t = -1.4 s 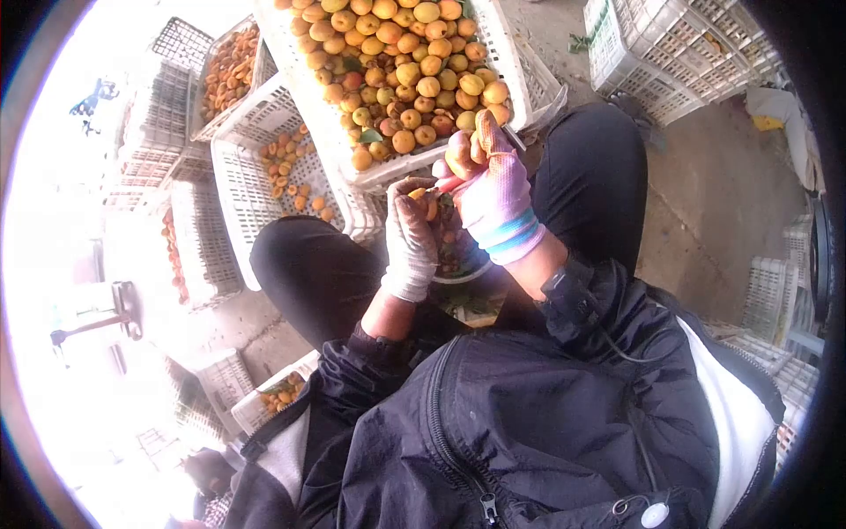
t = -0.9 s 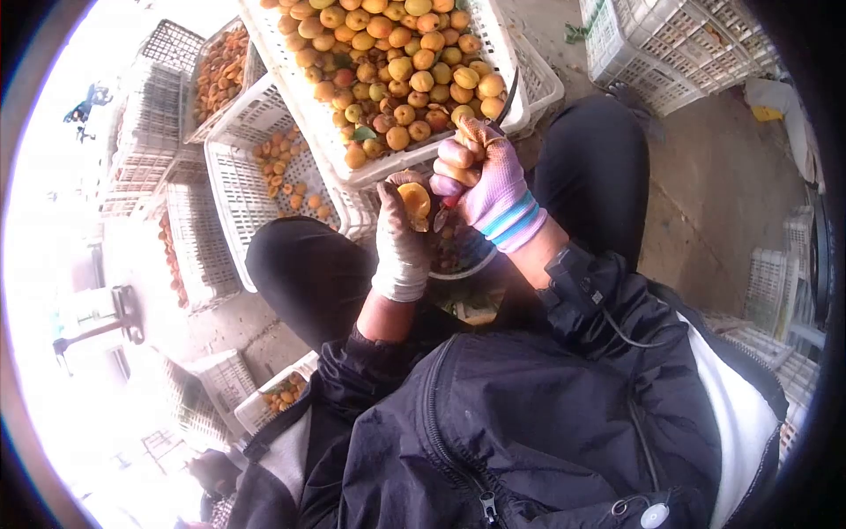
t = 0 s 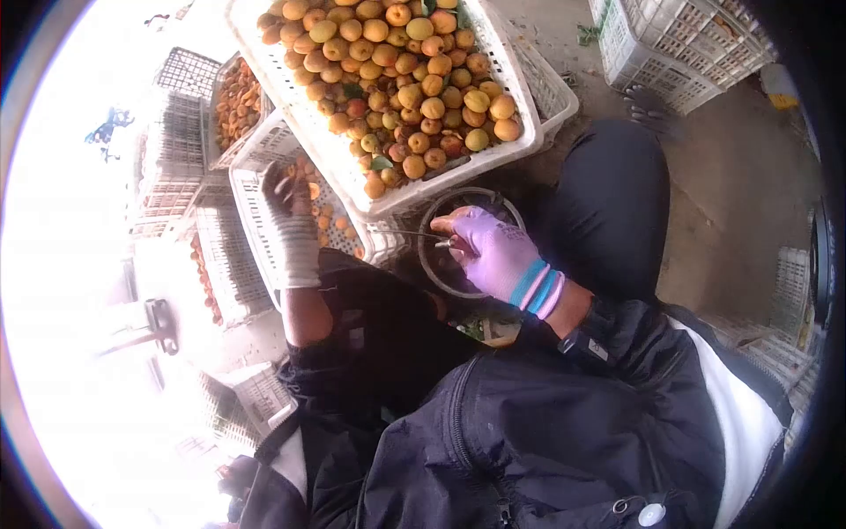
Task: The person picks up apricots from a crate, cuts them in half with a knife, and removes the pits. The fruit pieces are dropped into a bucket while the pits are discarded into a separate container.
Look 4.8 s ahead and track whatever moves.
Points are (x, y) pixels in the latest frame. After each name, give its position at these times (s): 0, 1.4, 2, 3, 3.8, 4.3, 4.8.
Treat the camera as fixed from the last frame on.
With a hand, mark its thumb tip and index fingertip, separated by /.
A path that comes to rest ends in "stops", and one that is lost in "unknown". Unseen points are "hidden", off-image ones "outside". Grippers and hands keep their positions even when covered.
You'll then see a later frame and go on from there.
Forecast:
red-handled knife: (443, 242) (452, 139) hidden (644, 159) outside outside (509, 36)
handful of yellow-green apricots: hidden hidden (452, 118) (625, 136) outside hidden hidden
left hand: (304, 173)/(276, 159) (398, 123)/(388, 97) (363, 114)/(381, 111) (547, 50)/(537, 33) (333, 20)/(322, 6) (351, 35)/(356, 36) (419, 46)/(411, 25)
right hand: (456, 242)/(443, 225) (476, 139)/(475, 124) (454, 93)/(449, 107) (672, 126)/(638, 106) outside outside (507, 6)/(491, 14)

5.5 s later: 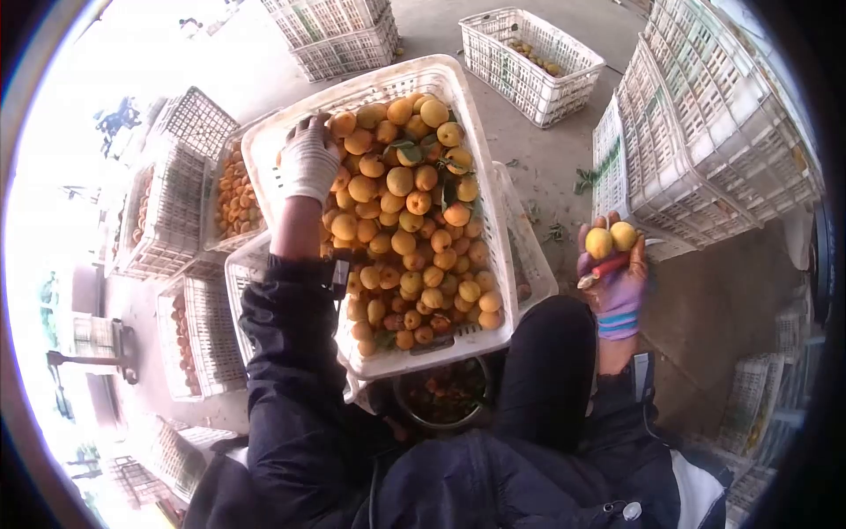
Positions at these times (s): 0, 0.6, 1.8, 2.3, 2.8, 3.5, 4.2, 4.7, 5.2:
red-handled knife: (616, 263) (627, 291) (626, 344) (607, 360) (590, 304) (511, 316) (609, 316) (606, 337) (600, 117)
handful of yellow-green apricots: (611, 239) (628, 267) (613, 331) (592, 354) (582, 289) (596, 293) (615, 298) (608, 319) (579, 64)
pair of orange apricots: hidden hidden hidden hidden hidden hidden hidden (411, 273) (326, 334)
left hand: (332, 131)/(328, 111) (368, 288)/(359, 273) (417, 303)/(398, 265) (426, 303)/(418, 275) (442, 321)/(426, 300) (435, 330)/(431, 302) (436, 273)/(407, 249) (424, 272)/(413, 259) (316, 321)/(322, 309)
right hand: (646, 230)/(618, 208) (656, 247)/(629, 233) (646, 316)/(623, 309) (619, 340)/(597, 336) (607, 269)/(587, 269) (510, 288)/(476, 288) (641, 272)/(622, 260) (632, 308)/(617, 302) (621, 96)/(601, 96)

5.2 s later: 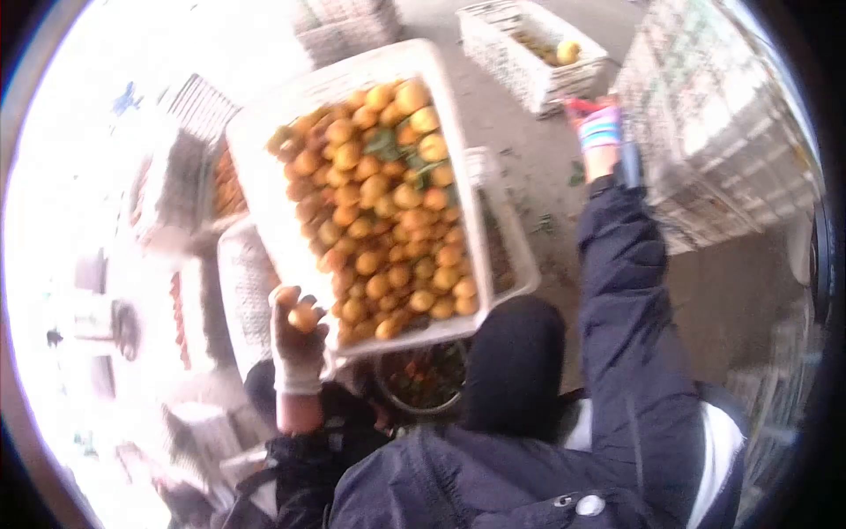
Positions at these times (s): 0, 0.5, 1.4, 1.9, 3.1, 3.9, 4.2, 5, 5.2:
red-handled knife: (588, 106) (571, 180) (464, 326) (462, 317) (388, 400) (400, 397) stops
pair of orange apricots: (296, 308) (210, 422) hidden hidden hidden hidden hidden hidden hidden
blushed orange apricot: (333, 261) (333, 261) (333, 261) (333, 260) (355, 372) (383, 379) (381, 371) (382, 370) (378, 361)
left hand: (286, 295)/(294, 285) (193, 425)/(202, 408) (217, 392)/(209, 383) (338, 266)/(324, 239) (354, 386)/(347, 354) (371, 389)/(379, 365) (371, 379)/(384, 360) (371, 375)/(384, 360) (357, 361)/(390, 352)
right hand: (611, 85)/(590, 85) (576, 155)/(554, 143) (483, 279)/(462, 273) (445, 313)/(452, 313) (389, 409)/(399, 396) (401, 400)/(407, 387) (407, 399)/(413, 390) (407, 397)/(407, 384) (409, 405)/(410, 391)

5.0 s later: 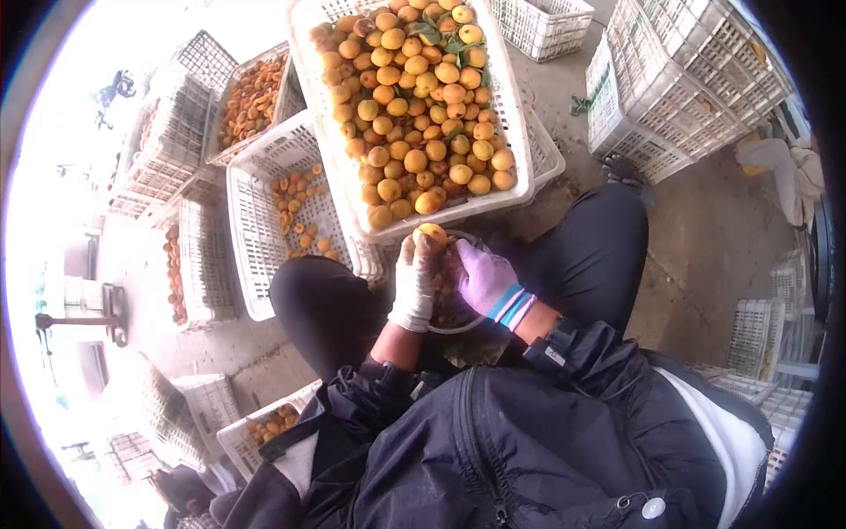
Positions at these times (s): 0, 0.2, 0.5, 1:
red-handled knife: (453, 254) (453, 263) (448, 273) (451, 226)
blushed orange apricot: (430, 238) (421, 238) (397, 239) (440, 248)
left hand: (424, 230)/(433, 223) (402, 226)/(435, 223) (376, 232)/(415, 216) (432, 242)/(443, 224)
right hand: (463, 262)/(463, 245) (466, 274)/(465, 256) (457, 283)/(465, 268) (442, 246)/(450, 230)

